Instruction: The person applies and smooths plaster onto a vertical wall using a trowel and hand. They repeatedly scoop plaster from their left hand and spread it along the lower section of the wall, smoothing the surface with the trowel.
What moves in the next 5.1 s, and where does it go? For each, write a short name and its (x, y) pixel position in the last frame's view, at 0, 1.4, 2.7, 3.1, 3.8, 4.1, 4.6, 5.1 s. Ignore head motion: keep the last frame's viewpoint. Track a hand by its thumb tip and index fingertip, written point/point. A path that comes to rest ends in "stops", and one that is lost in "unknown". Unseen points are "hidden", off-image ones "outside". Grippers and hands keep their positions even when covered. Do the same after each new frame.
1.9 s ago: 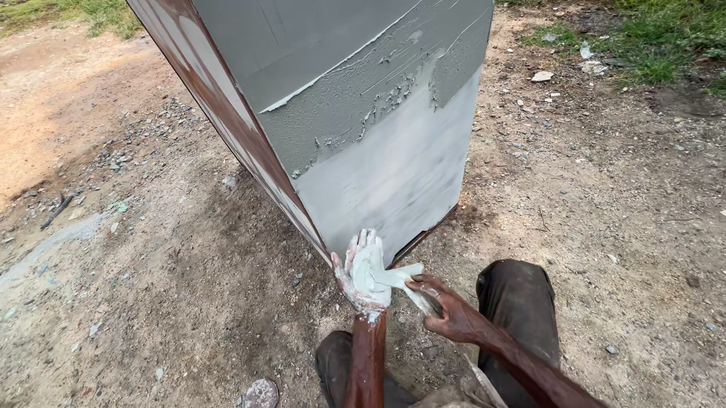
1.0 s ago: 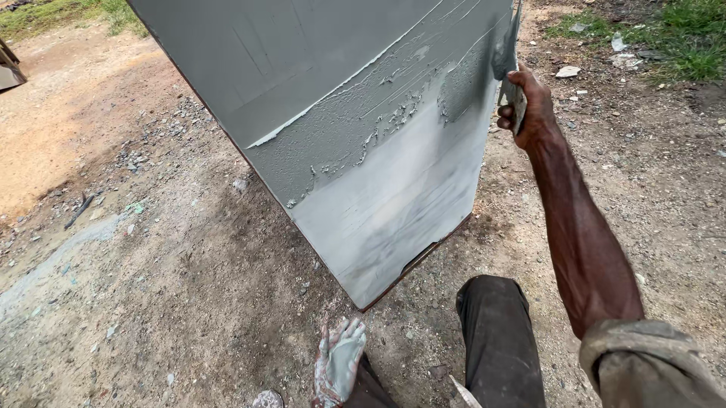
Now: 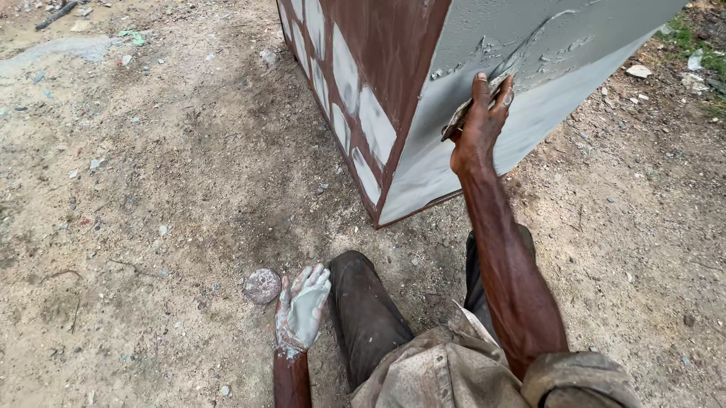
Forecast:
wide T-shaped plaster trowel: (481, 100) (467, 238) outside outside (596, 179) (510, 222) (524, 204) (622, 149)
left hand: (284, 281)/(312, 266) (387, 188)/(414, 164) (406, 198)/(416, 207) (384, 216)/(399, 219) (458, 186)/(487, 166) (438, 184)/(474, 167) (474, 148)/(503, 157) (471, 180)/(480, 180)
right hand: (481, 80)/(507, 80) (485, 275)/(468, 234) outside outside (628, 200)/(578, 166) (530, 261)/(518, 209) (535, 222)/(518, 198) (645, 156)/(615, 147)

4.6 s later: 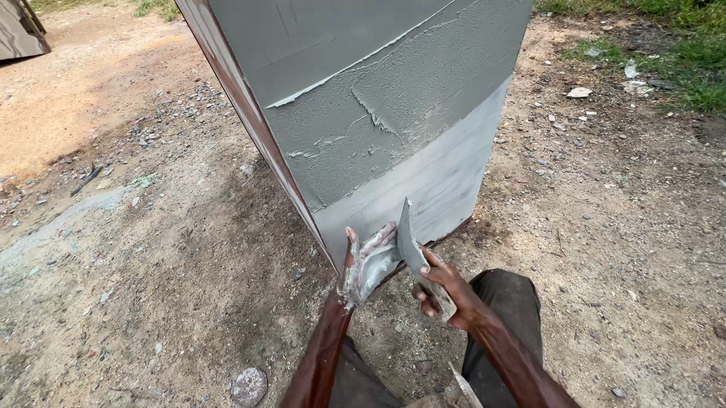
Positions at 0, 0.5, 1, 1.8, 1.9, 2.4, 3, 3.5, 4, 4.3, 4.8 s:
wide T-shaped plaster trowel: (417, 261) (457, 199) (461, 86) (272, 221) (283, 245) (353, 306) (478, 222) (511, 96) outside (494, 162) (514, 158)
left hand: (339, 225)/(387, 222) (360, 250)/(384, 245) (311, 322)/(331, 312) (224, 330)/(246, 303) (231, 302)/(259, 278) (277, 288)/(311, 252) (326, 230)/(369, 212) (339, 255)/(365, 255) (364, 209)/(390, 204) (381, 186)/(415, 168) (333, 245)/(368, 231)
right hand: (425, 279)/(417, 255) (476, 201)/(452, 199) (451, 86)/(467, 79) (252, 261)/(287, 217) (285, 290)/(297, 238) (381, 344)/(360, 300) (484, 239)/(472, 222) (512, 122)/(521, 87) outside (515, 179)/(489, 171) (533, 157)/(513, 163)

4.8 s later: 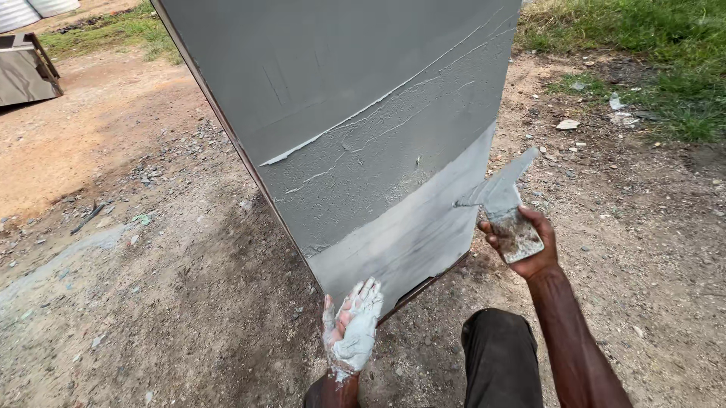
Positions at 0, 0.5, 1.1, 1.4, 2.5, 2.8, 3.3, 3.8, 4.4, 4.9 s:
wide T-shaped plaster trowel: (503, 207) (533, 36) (516, 39) (501, 92) (508, 129) (525, 46) (510, 46) (417, 131) (241, 299) (322, 372)
left hand: (326, 296)/(362, 280) (322, 320)/(356, 311) (320, 318)/(349, 310) (365, 246)/(389, 237) (296, 321)/(310, 303) (298, 331)/(313, 324) (300, 329)/(320, 323) (279, 306)/(288, 290) (210, 293)/(247, 261) (267, 340)/(299, 307)
right hand: (521, 208)/(502, 212) (538, 23)/(536, 34) (515, 22)/(508, 34) (516, 83)/(510, 100) (517, 125)/(509, 136) (532, 27)/(523, 43) (510, 29)/(502, 49) (418, 117)/(420, 127) (258, 289)/(253, 305) outside/(331, 367)

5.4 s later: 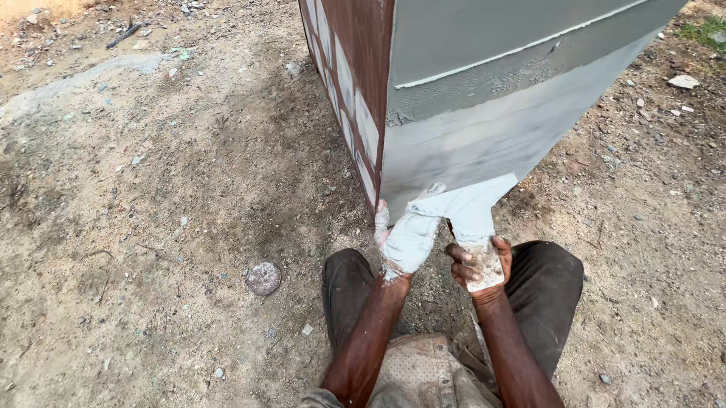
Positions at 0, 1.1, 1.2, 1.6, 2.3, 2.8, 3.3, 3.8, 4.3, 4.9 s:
wide T-shaped plaster trowel: (472, 222) (611, 103) (617, 88) (616, 74) (511, 100) (492, 206) (509, 211) (618, 74) (507, 104) (374, 145)
left hand: (370, 199)/(420, 184) (375, 232)/(397, 233) (370, 237)/(393, 238) (364, 237)/(387, 240) (336, 236)/(360, 234) (410, 187)/(429, 186) (458, 186)/(475, 188) (373, 234)/(386, 235) (334, 239)/(353, 238) (260, 286)/(284, 275)
right hand: (506, 239)/(473, 227) (621, 104)/(606, 107) (622, 86)/(611, 89) (623, 60)/(618, 63) (497, 103)/(519, 105) (503, 216)/(496, 198) (550, 221)/(508, 213) (626, 72)/(615, 77) (496, 106)/(517, 106) (348, 136)/(401, 142)

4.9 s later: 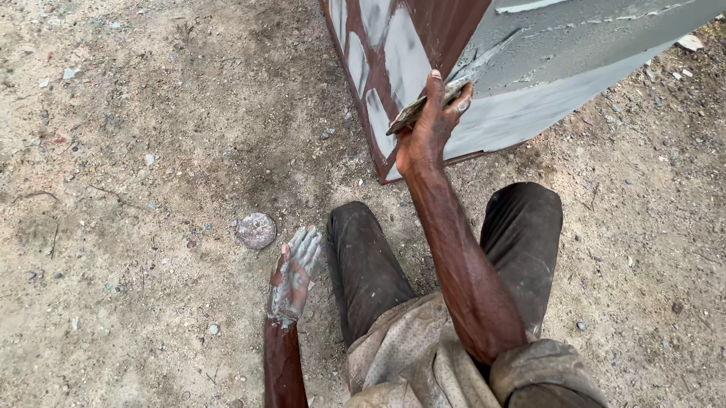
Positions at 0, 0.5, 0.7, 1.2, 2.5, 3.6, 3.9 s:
wide T-shaped plaster trowel: (449, 91) (417, 106) (405, 165) (459, 189) outside outside (636, 194)
left hand: (284, 244)/(305, 229) (319, 165)/(334, 147) (363, 132)/(381, 109) (352, 149)/(367, 108) (425, 145)/(404, 152) (479, 136)/(478, 130) (484, 161)/(528, 157)
right hand: (432, 76)/(471, 88) (384, 141)/(428, 103) (415, 216)/(419, 151) (473, 227)/(469, 180) outside outside (675, 225)/(641, 198)

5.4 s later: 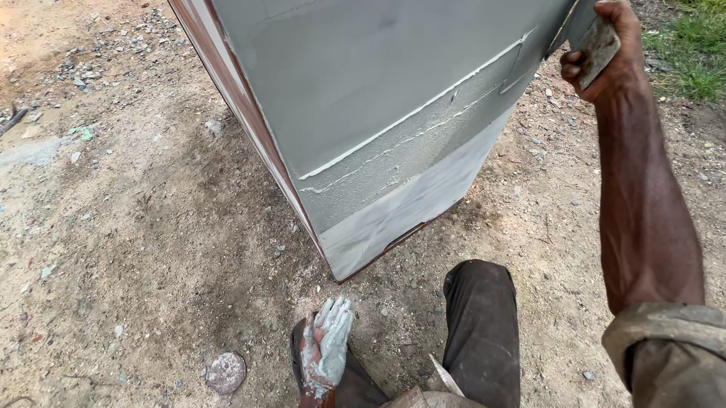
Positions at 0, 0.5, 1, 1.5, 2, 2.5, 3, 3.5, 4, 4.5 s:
wide T-shaped plaster trowel: (584, 27) (558, 131) (412, 291) (538, 121) (576, 38) (551, 56) (403, 166) (294, 294) (345, 338) (425, 336)
left hand: (306, 316)/(332, 302) (399, 228)/(413, 214) (366, 256)/(399, 235) (309, 280)/(343, 260) (294, 318)/(324, 300) (286, 319)/(315, 302) (285, 287)/(295, 268) (219, 281)/(262, 255) (326, 308)/(306, 278) (341, 269)/(394, 264)
right hand: (599, 12)/(581, 23) (579, 139)/(557, 145) (449, 344)/(433, 293) (548, 123)/(542, 133) (588, 19)/(578, 31) (563, 38)/(549, 54) (411, 154)/(406, 167) (323, 304)/(292, 297) (374, 379)/(351, 331) (438, 339)/(414, 319)

